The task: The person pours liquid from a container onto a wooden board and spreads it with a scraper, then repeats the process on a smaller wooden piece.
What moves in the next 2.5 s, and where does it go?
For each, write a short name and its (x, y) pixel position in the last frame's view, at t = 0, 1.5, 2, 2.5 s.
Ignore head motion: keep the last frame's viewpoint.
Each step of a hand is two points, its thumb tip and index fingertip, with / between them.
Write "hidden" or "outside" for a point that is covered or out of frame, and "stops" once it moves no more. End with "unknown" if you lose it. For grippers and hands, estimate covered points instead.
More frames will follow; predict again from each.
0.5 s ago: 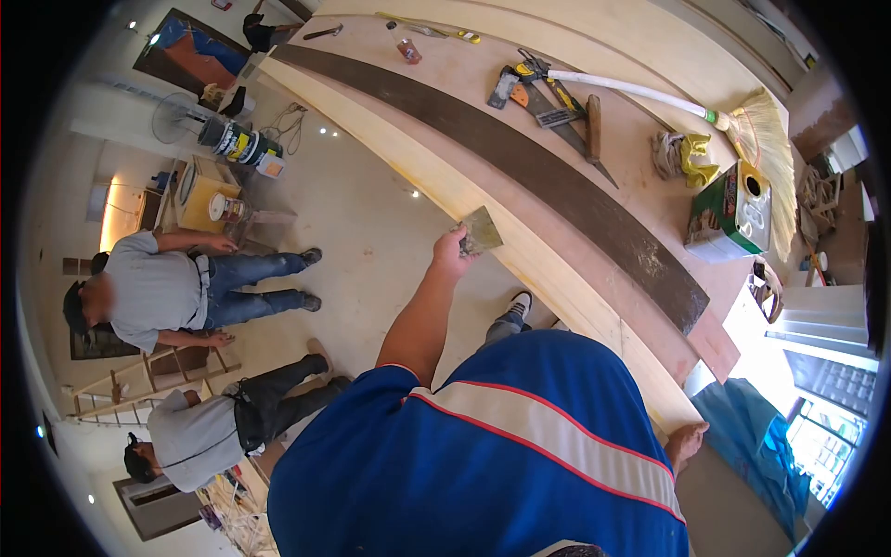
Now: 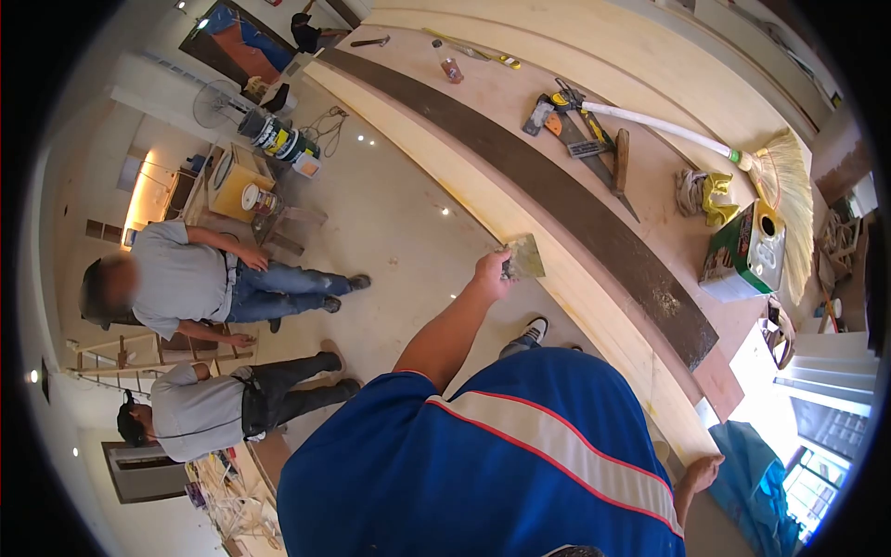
flat metal scraper: (523, 258) (450, 331) (412, 385) (363, 321)
green rectangular tin can: (742, 252) (747, 250) (755, 243) (633, 204)
left hand: (508, 249)/(513, 249) (434, 325)/(444, 319) (397, 387)/(403, 380) (352, 323)/(359, 318)
right hand: (725, 454)/(712, 458) (738, 247)/(779, 264) (753, 234)/(775, 234) (560, 205)/(589, 177)

